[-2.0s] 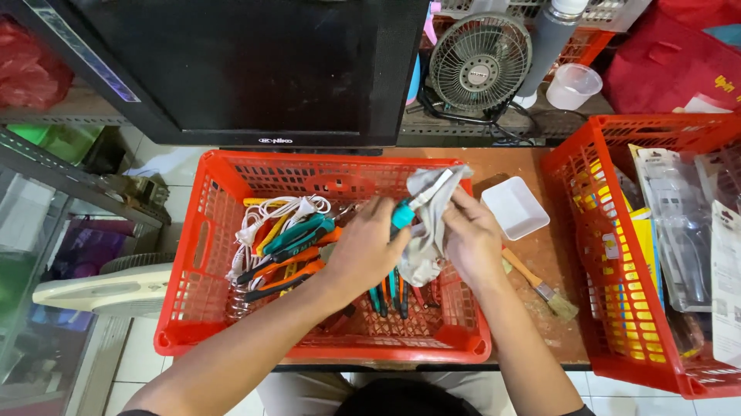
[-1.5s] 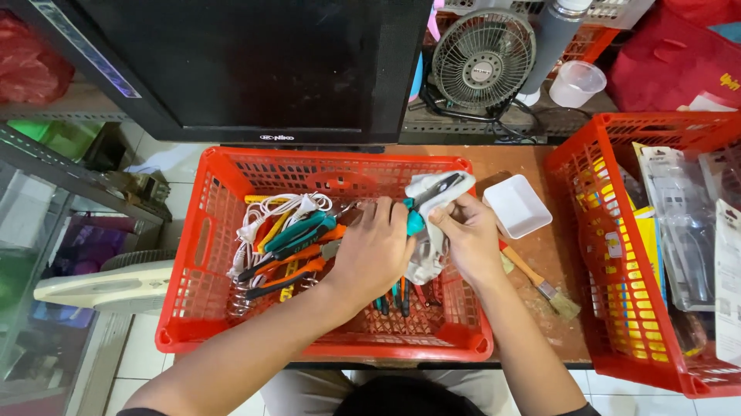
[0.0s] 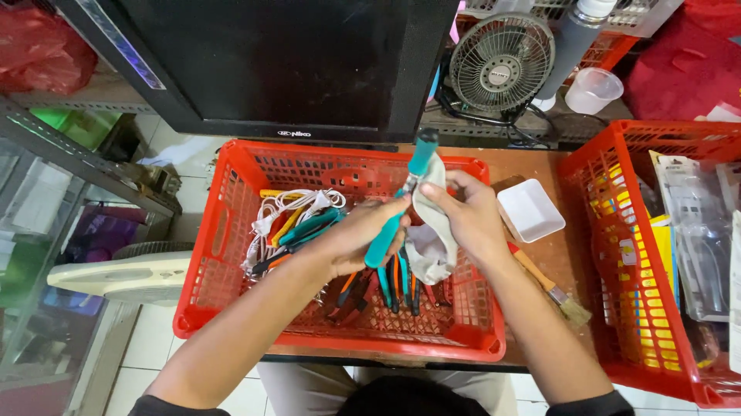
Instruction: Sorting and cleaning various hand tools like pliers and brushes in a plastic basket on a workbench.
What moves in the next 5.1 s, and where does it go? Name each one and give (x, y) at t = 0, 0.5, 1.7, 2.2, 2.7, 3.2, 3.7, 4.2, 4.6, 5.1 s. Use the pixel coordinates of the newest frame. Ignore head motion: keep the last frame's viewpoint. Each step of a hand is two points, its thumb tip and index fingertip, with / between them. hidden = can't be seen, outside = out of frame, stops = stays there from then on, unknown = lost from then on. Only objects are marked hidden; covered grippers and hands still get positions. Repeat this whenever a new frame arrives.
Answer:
teal-handled combination pliers: (406, 192) (399, 187) (406, 194) (400, 188) (398, 187) (397, 182) (397, 177) (403, 178) stops
left hand: (410, 193)/(404, 223) (407, 194)/(403, 215) (406, 202)/(404, 223) (405, 194)/(400, 215) (396, 187)/(398, 209) (401, 187)/(400, 207) (402, 184)/(398, 205) (409, 181)/(403, 202) stops
right hand: (418, 185)/(424, 177) (411, 183)/(418, 180) (408, 186)/(426, 184) (414, 180)/(420, 182) (409, 182)/(421, 169) (405, 178)/(415, 163) (409, 172)/(420, 156) (412, 166)/(424, 147) (414, 168)/(422, 152) (411, 168)/(420, 152)

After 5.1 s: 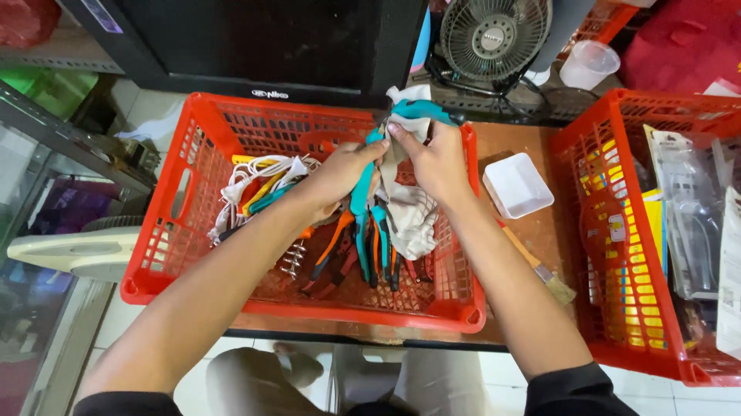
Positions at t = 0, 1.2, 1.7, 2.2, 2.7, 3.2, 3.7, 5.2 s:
teal-handled combination pliers: (383, 136) (383, 119) (396, 129) (398, 134) (407, 140) (391, 123) (381, 147) (397, 133)
off-white cleaning rag: (404, 185) (401, 178) (405, 184) (408, 192) (409, 195) (440, 145) (398, 155) (433, 143)
left hand: (384, 142)/(382, 165) (383, 126)/(380, 152) (387, 149)/(387, 171) (393, 153)/(392, 174) (402, 153)/(389, 154) (383, 143)/(379, 140) (370, 151)/(368, 134) (406, 179)/(398, 151)
right hand: (390, 123)/(400, 107) (403, 119)/(401, 107) (403, 128)/(406, 111) (387, 135)/(393, 148) (398, 149)/(397, 126) (468, 107)/(470, 96) (400, 118)/(418, 81) (422, 120)/(426, 108)

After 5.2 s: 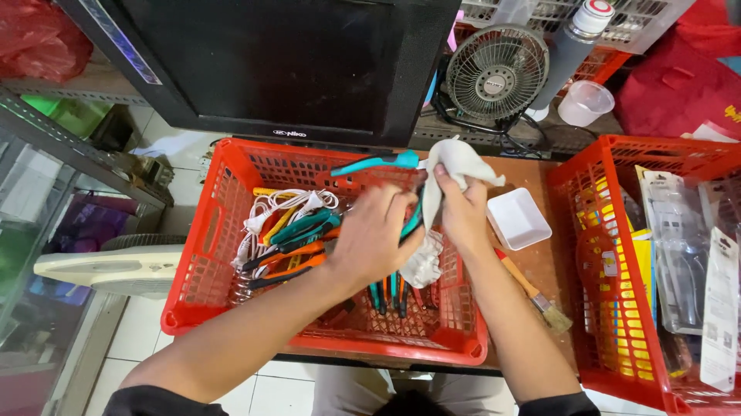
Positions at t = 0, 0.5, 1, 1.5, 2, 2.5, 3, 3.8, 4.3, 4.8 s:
teal-handled combination pliers: (409, 180) (399, 187) (398, 193) (405, 204) (375, 179) (388, 211) (391, 213) (394, 211) (408, 205) (402, 205)
off-white cleaning rag: (441, 188) (432, 199) (436, 196) (431, 210) (442, 205) (413, 201) (424, 211) (418, 214) (432, 208) (434, 212)
left hand: (416, 223)/(410, 199) (412, 227)/(380, 162) (398, 225)/(393, 204) (414, 229)/(406, 197) (387, 181)/(377, 166) (395, 219)/(388, 193) (400, 231)/(410, 198) (402, 225)/(381, 182) (413, 230)/(402, 189) (409, 226)/(404, 185)
right hand: (432, 169)/(435, 156) (423, 170)/(427, 166) (428, 163)/(429, 170) (423, 173)/(424, 174) (459, 184)/(441, 172) (383, 185)/(406, 171) (402, 200)/(410, 193) (404, 184)/(404, 185) (444, 166)/(435, 175) (436, 172)/(426, 182)

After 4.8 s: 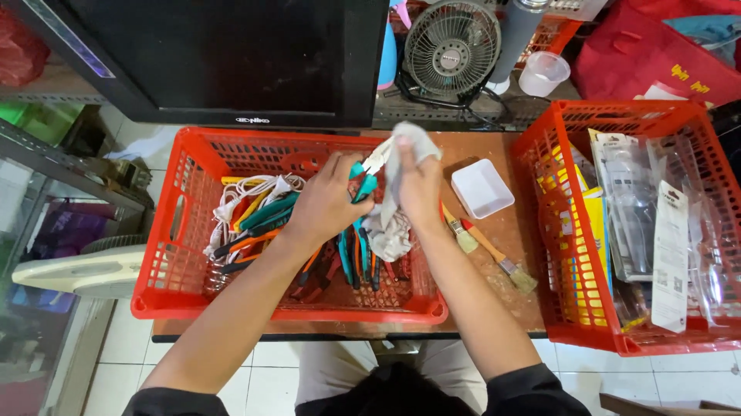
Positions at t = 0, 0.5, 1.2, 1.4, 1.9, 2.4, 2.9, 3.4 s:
teal-handled combination pliers: (362, 179) (354, 191) (305, 160) (301, 162) (317, 175) (332, 183) (446, 174) (463, 167)
off-white cleaning rag: (396, 185) (391, 190) (373, 218) (368, 253) (385, 250) stops
clear plastic blister package: (691, 220) (691, 220) (691, 220) (691, 220) (702, 228) (689, 190) (622, 189) (593, 201)
left hand: (371, 199)/(361, 159) (345, 187)/(343, 188) (310, 145)/(324, 149) (305, 143)/(314, 145) (327, 160)/(330, 158) (353, 185)/(351, 175) (458, 191)/(446, 166) (471, 187)/(475, 145)
right hand: (391, 144)/(384, 155) (378, 153)/(375, 148) (370, 217)/(370, 218) (357, 261)/(363, 219) (603, 190)/(647, 171) (697, 227)/(687, 210) (613, 198)/(611, 197) (596, 213)/(593, 207)

